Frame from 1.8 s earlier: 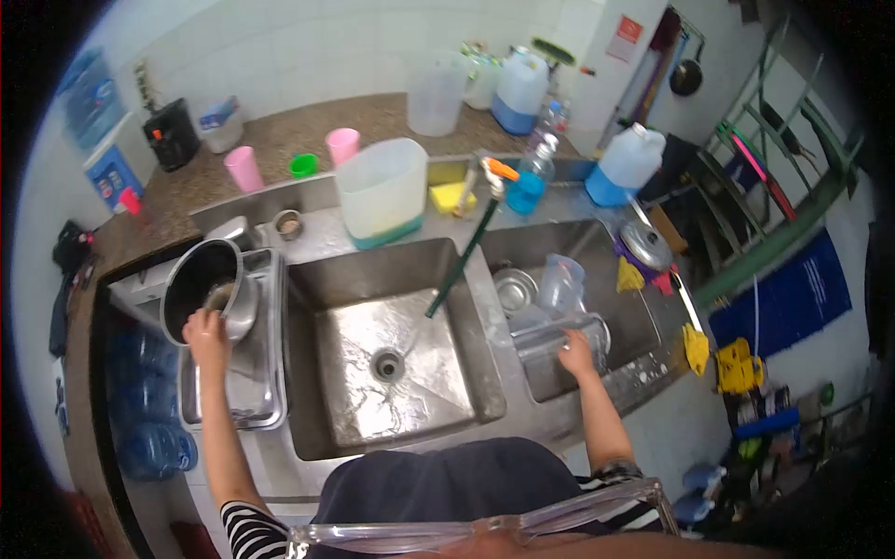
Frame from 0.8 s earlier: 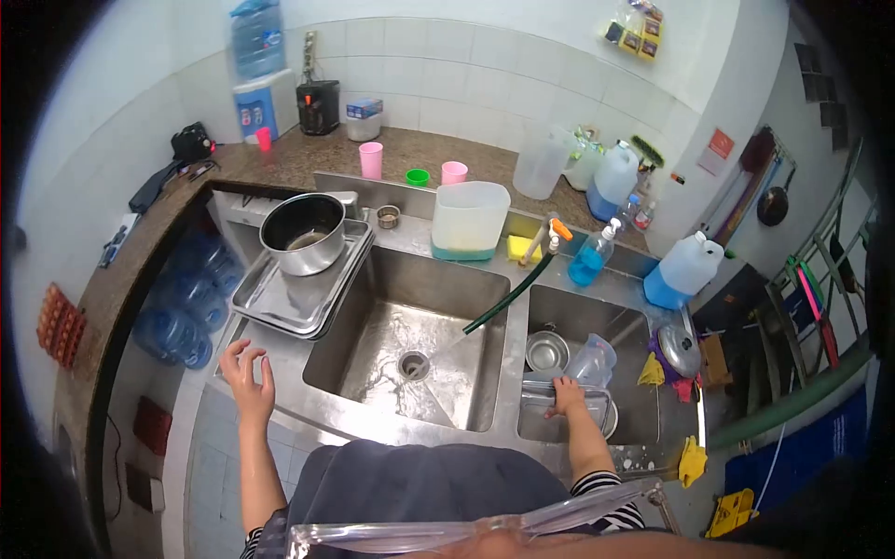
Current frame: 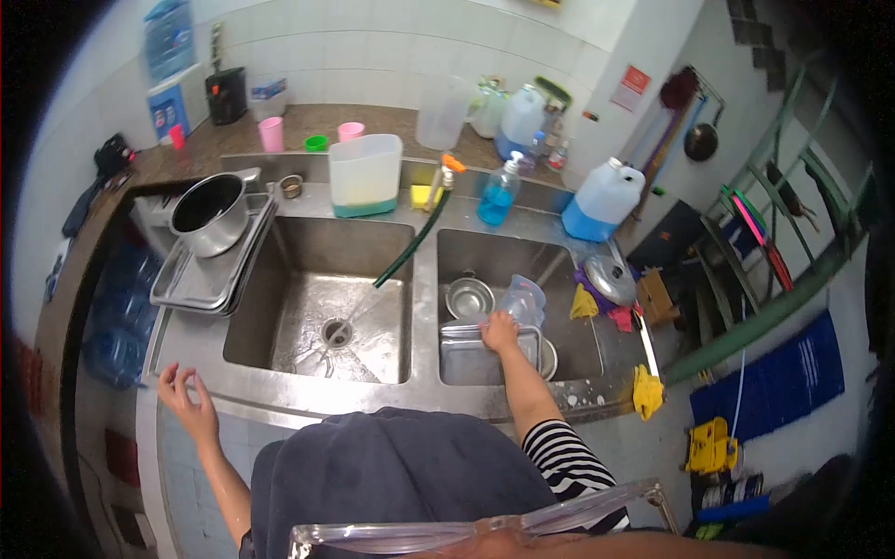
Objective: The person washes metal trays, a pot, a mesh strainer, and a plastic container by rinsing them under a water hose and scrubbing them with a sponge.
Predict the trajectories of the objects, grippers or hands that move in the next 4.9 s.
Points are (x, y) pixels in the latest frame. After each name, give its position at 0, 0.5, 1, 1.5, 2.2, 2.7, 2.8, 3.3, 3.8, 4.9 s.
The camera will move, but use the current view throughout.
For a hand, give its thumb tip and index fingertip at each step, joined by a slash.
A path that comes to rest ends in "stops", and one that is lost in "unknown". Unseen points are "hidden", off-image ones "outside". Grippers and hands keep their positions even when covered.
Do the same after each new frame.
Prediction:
small rectangular steel tray: (484, 355) (488, 356) (499, 337) (346, 237) (329, 307) (343, 331) (343, 329) (344, 315) (329, 299) (316, 286)
left hand: (194, 379)/(191, 373) (191, 345)/(189, 340) (223, 322)/(223, 317) (295, 283)/(340, 314) (315, 328)/(312, 315) (319, 336)/(323, 331) (318, 334)/(323, 332) (317, 326)/(324, 322) (315, 321)/(314, 312) (305, 311)/(304, 309)
right hand: (478, 328)/(493, 318) (529, 326)/(546, 331) (533, 289)/(539, 297) (360, 262)/(391, 262) (369, 310)/(372, 307) (379, 264)/(386, 264) (382, 261)/(389, 262) (366, 268)/(372, 268) (365, 275)/(372, 276) (335, 320)/(361, 294)

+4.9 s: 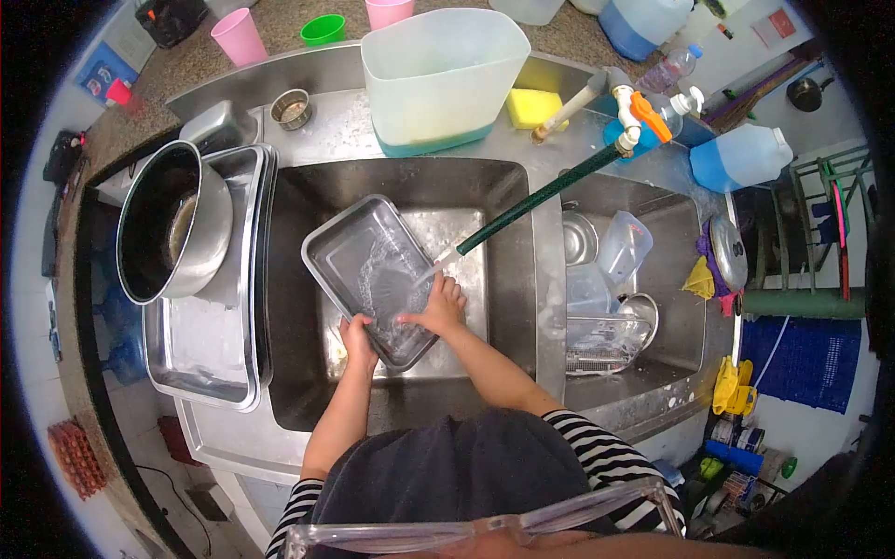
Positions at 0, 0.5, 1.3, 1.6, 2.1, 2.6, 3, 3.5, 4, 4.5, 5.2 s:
small rectangular steel tray: (373, 279) (369, 277) (375, 286) (382, 292) (379, 292) (388, 294) (378, 295) (387, 304) (411, 321) stops
left hand: (365, 320)/(361, 310) (359, 317)/(356, 307) (358, 314)/(355, 305) (361, 319)/(358, 309) (360, 318)/(359, 310) (369, 322)/(367, 311) (355, 319)/(351, 310) (373, 312)/(356, 294) (415, 342)/(436, 321) (404, 355)/(421, 324) (402, 344)/(415, 315)
right hand: (409, 314)/(442, 269) (424, 299)/(433, 262) (423, 338)/(416, 325) (416, 298)/(431, 277) (425, 300)/(426, 256) (419, 274)/(438, 280) (445, 321)/(439, 285) (438, 256)/(436, 255) (450, 274)/(453, 272) (451, 254)/(455, 251) (455, 272)/(457, 273)

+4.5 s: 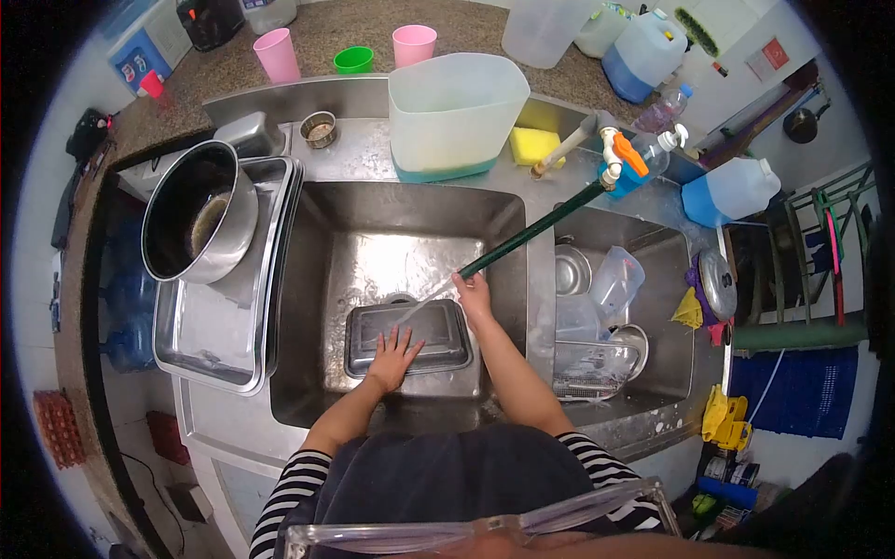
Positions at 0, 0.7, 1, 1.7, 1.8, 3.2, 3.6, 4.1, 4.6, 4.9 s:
metal pot with dark interior: (199, 212) (199, 212) (199, 212) (199, 212) (199, 212) (205, 159) (191, 154) (195, 243) (181, 244) (181, 242)
small rectangular steel tray: (408, 337) (406, 333) (394, 350) (399, 338) (387, 334) (166, 355) (221, 288) (226, 319) (206, 326) (206, 326)
left hand: (401, 367)/(420, 339) (400, 357)/(415, 330) (379, 372)/(409, 355) (395, 335)/(398, 320) (379, 345)/(380, 325) (125, 390)/(124, 374) (170, 306)/(169, 296) (151, 290)/(156, 284) (166, 399)/(161, 389) (189, 428)/(183, 417)
right hand: (452, 274)/(456, 273) (454, 291)/(457, 293) (455, 265)/(459, 268) (450, 303)/(455, 301) (458, 306)/(458, 307) (191, 159)/(196, 161) (168, 210)/(170, 200) (184, 294)/(179, 282) (259, 367)/(247, 338) (601, 346)/(601, 337)

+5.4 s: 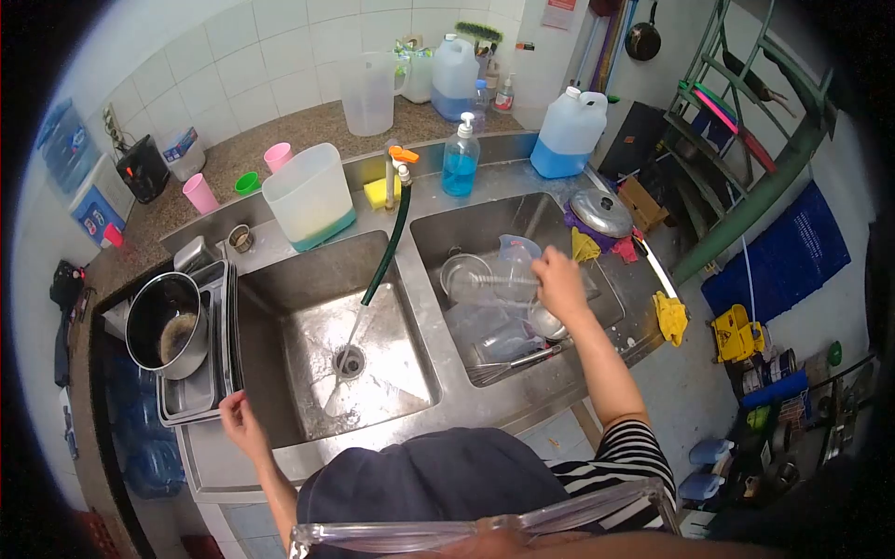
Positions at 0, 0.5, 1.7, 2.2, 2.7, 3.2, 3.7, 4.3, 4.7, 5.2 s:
wire mesh strainer basket: (524, 289) (300, 347) (334, 348) (332, 335) (325, 339) (332, 320) (338, 338) (340, 340) (343, 347) (341, 348)
green water hose: (393, 245) (393, 245) (381, 242) (373, 242) (375, 243) (373, 243) (374, 240) (377, 242) (374, 240) (382, 243)
left hand: (240, 402)/(236, 395) (298, 346)/(291, 331) (330, 326)/(330, 328) (328, 322)/(328, 324) (309, 330)/(314, 335) (319, 319)/(313, 322) (329, 346)/(324, 342) (316, 343)/(313, 343) (316, 350)/(314, 350) (306, 351)/(306, 353)
right hand: (546, 278)/(539, 270) (320, 373)/(299, 345) (354, 294)/(359, 290) (339, 298)/(345, 294) (345, 300)/(349, 296) (347, 302)/(349, 299) (342, 292)/(345, 290) (348, 298)/(351, 295) (344, 297)/(346, 295) (353, 299)/(357, 296)

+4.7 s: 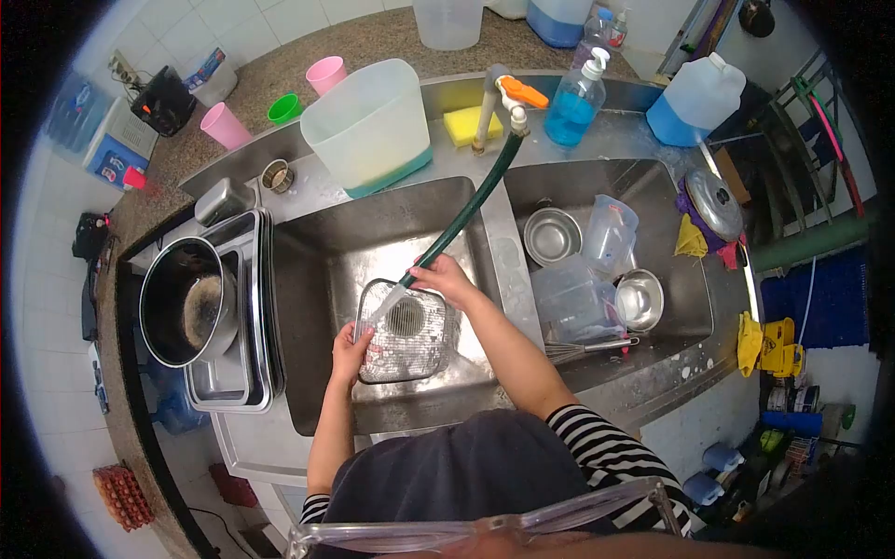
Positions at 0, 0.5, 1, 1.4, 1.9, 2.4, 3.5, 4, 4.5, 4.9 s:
wire mesh strainer basket: (407, 330) (404, 332) (413, 327) (406, 322) (389, 323) (379, 321) (365, 329) (365, 338) (370, 345) (380, 344)
left hand: (372, 331)/(369, 328) (360, 333)/(359, 333) (373, 327)/(372, 326) (369, 322)/(367, 321) (336, 320)/(342, 325) (323, 325)/(328, 333) (298, 348)/(311, 356) (303, 364)/(313, 367) (315, 367)/(323, 371) (336, 361)/(339, 371)
right hand: (413, 270)/(415, 264) (424, 267)/(429, 262) (420, 270)/(426, 264) (423, 271)/(428, 263) (429, 266)/(438, 259) (418, 277)/(421, 272) (419, 279)/(422, 279) (416, 276)/(421, 276) (408, 276)/(410, 273) (409, 279)/(411, 275)

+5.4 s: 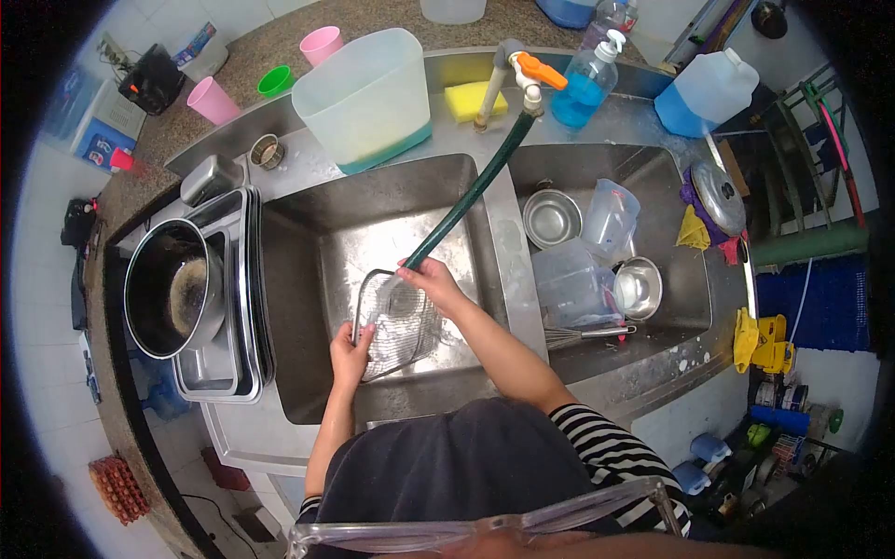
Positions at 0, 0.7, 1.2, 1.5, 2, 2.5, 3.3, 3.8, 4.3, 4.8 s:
metal pot with dark interior: (173, 288) (173, 288) (173, 288) (173, 288) (173, 288) (173, 288) (173, 288) (173, 288) (164, 306) (88, 364)
wire mesh strainer basket: (396, 324) (380, 310) (357, 329) (345, 328) (352, 258) (340, 236) (332, 281) (308, 271) (265, 257) (184, 317)
left hand: (371, 325)/(368, 334) (312, 315)/(324, 319) (284, 348)/(303, 343) (287, 369)/(309, 365) (319, 338)/(345, 323) (300, 305)/(314, 312) (305, 382)/(286, 391) (222, 414)/(184, 395) (121, 371)/(119, 368) (87, 453)/(86, 450)
right hand: (403, 272)/(400, 268) (420, 262)/(421, 260) (410, 254)/(405, 259) (416, 290)/(426, 285) (398, 248)/(397, 250) (397, 224)/(392, 220) (420, 251)/(398, 255) (414, 280)/(416, 223) (329, 219)/(340, 189) (197, 253)/(210, 259)

